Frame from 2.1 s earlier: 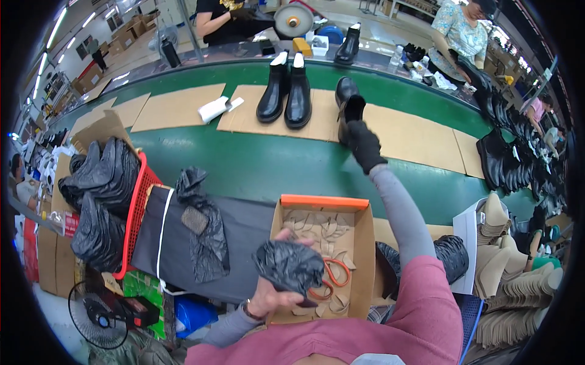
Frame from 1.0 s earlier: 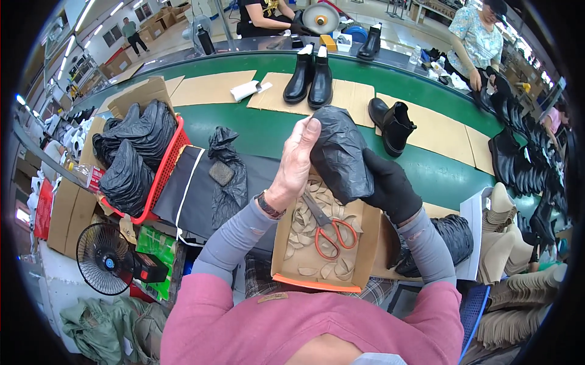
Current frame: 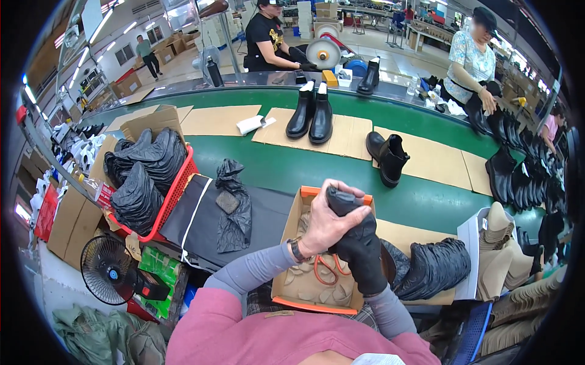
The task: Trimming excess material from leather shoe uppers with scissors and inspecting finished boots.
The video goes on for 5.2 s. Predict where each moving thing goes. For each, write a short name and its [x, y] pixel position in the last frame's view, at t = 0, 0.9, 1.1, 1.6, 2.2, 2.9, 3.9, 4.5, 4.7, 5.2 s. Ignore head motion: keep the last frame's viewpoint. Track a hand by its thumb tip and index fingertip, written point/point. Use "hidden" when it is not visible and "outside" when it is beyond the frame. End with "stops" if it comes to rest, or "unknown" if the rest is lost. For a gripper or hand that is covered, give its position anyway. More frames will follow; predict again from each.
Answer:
black paper-wrapped shoe insert: [346, 204] [373, 225] [360, 236] [369, 225] [329, 252] [326, 262] [337, 250] stops
black paper-wrapped shoe insert: [138, 193] [138, 193] [138, 193] [138, 193] [138, 193] [138, 193] [137, 189] [131, 118] [266, 138] [366, 164]
left hand: [367, 211]/[352, 192] [290, 217]/[292, 193] [296, 219]/[291, 193] [326, 187]/[328, 157] [336, 240]/[333, 199] [341, 251]/[327, 217] [149, 180]/[131, 161] [156, 114]/[118, 86] [293, 131]/[265, 100] [363, 120]/[366, 113]
right hand: [342, 242]/[343, 229] [363, 254]/[366, 247] [356, 262]/[363, 246] [371, 247]/[372, 232] [399, 268]/[409, 260] [388, 263]/[389, 259] [398, 243]/[410, 234] [402, 242]/[414, 215] [286, 210]/[317, 145] [397, 160]/[390, 142]

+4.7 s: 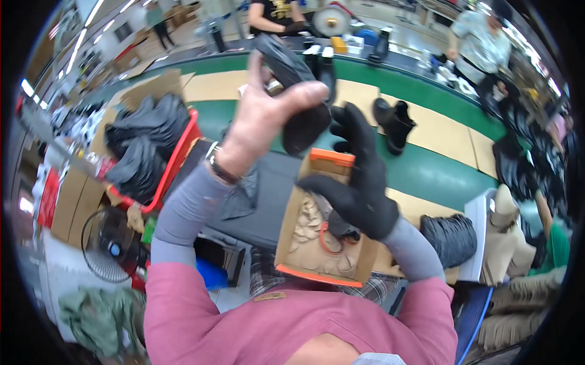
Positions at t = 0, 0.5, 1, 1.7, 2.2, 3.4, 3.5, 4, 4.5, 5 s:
black leather ankle boot: [394, 124] [394, 124] [394, 124] [406, 136] [405, 135] [401, 138] [401, 139] [406, 136] [392, 131] [405, 112]
black paper-wrapped shoe insert: [294, 91] [391, 134] [427, 91] [437, 121] [441, 120] [428, 126] [428, 127] [422, 120] hidden hidden
left hand: [324, 87]/[288, 55] [391, 87]/[392, 82] [409, 52]/[394, 53] [406, 130]/[407, 129] [403, 114]/[401, 114] [395, 116]/[396, 120] [396, 116]/[398, 120] [400, 123]/[406, 122] [393, 134]/[397, 136] [389, 99]/[380, 69]
right hand: [307, 176]/[347, 106] [422, 134]/[415, 115] [435, 90]/[432, 84] [445, 133]/[447, 114] [454, 134]/[453, 113] [443, 138]/[440, 118] [443, 139]/[441, 119] [436, 118]/[430, 114] [398, 135]/[402, 137] [406, 132]/[410, 116]

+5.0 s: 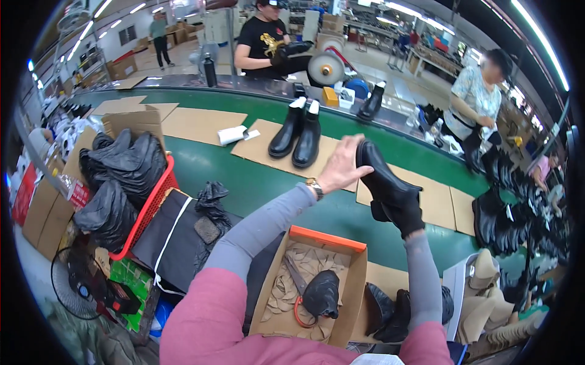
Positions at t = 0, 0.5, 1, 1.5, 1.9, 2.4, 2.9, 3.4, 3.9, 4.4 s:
black leather ankle boot: [386, 185] [345, 312] outside outside outside [322, 227] [303, 233] [344, 161] [344, 160] [338, 160]
left hand: [369, 168]/[362, 135] outside unknown
right hand: [384, 201]/[389, 185] [381, 299]/[392, 286] [347, 350]/[360, 347] [305, 334]/[316, 325] [324, 334]/[346, 323] outside/[461, 314] [323, 312]/[343, 300] [358, 131]/[366, 126] [344, 188]/[357, 173] [333, 227]/[332, 221]

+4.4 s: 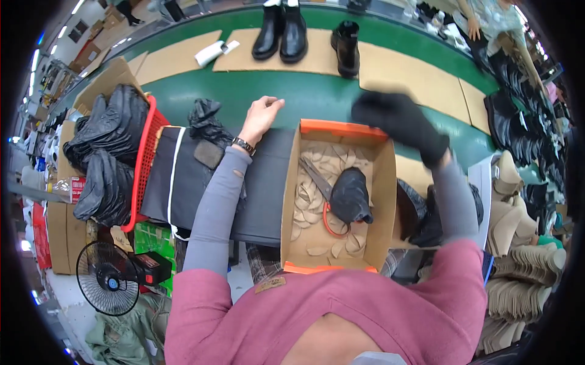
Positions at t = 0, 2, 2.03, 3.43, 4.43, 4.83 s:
black leather ankle boot: hidden [320, 12] [323, 13] [213, 206] [243, 336] [286, 332]
black paper-wrapped shoe insert: [351, 195] [412, 139] [413, 141] [283, 188] hidden hidden
left hand: [283, 102]/[276, 100] outside outside [274, 214]/[263, 204] unknown
right hand: [358, 122]/[355, 116] [429, 171]/[414, 135] [427, 174]/[416, 137] [275, 223]/[277, 204] [290, 310]/[268, 291] [291, 288]/[288, 239]

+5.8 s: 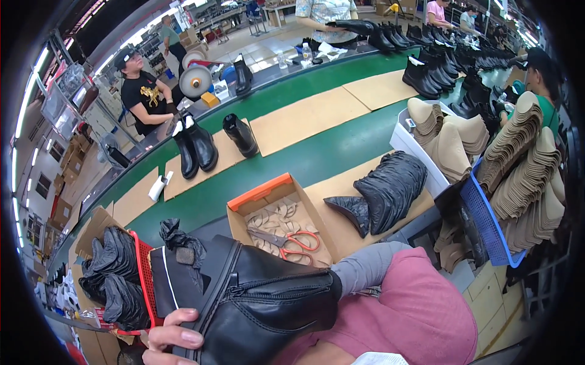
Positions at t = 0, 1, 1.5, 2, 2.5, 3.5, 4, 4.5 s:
black leather ankle boot: [240, 136] [240, 136] [240, 136] [240, 136] [238, 142] [151, 157] [164, 169] [162, 171]
black leather ankle boot: [261, 301] [208, 292] [185, 162] [212, 152] [216, 147] [137, 162] [153, 181] hidden
left hand: outside outside/[121, 275] [146, 209]/[146, 194] [201, 231]/[189, 223] [207, 227]/[196, 219] [209, 226]/[197, 219] [212, 226]/[200, 218] [195, 225]/[188, 219]
right hand: [271, 290]/[252, 255] [267, 277]/[236, 258] [201, 183]/[185, 169] [210, 141]/[208, 136] [222, 148]/[227, 140] [133, 148]/[136, 142] [155, 178]/[153, 166] [177, 200]/[167, 183]

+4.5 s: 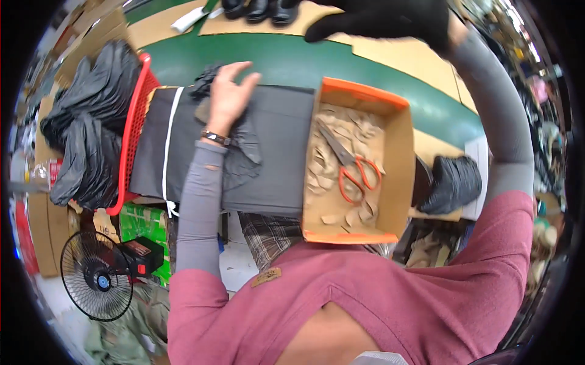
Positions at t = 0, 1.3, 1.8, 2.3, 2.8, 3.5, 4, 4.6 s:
black paper-wrapped shoe insert: [421, 181] [402, 175] [383, 173] [381, 182] [378, 204] [386, 166] [384, 164] [390, 168]
left hand: [256, 77]/[249, 65] [414, 194]/[426, 151] [379, 199]/[409, 156] [374, 202]/[400, 167] [357, 212]/[397, 192] [366, 196]/[396, 180] [375, 186]/[407, 161] [368, 176]/[404, 147]
right hand: [313, 33]/[294, 1] [444, 200]/[442, 187] [414, 177]/[424, 165] [413, 178]/[423, 170] [414, 221]/[415, 193] [422, 168]/[429, 150] [410, 180]/[431, 147] [415, 197]/[429, 173]

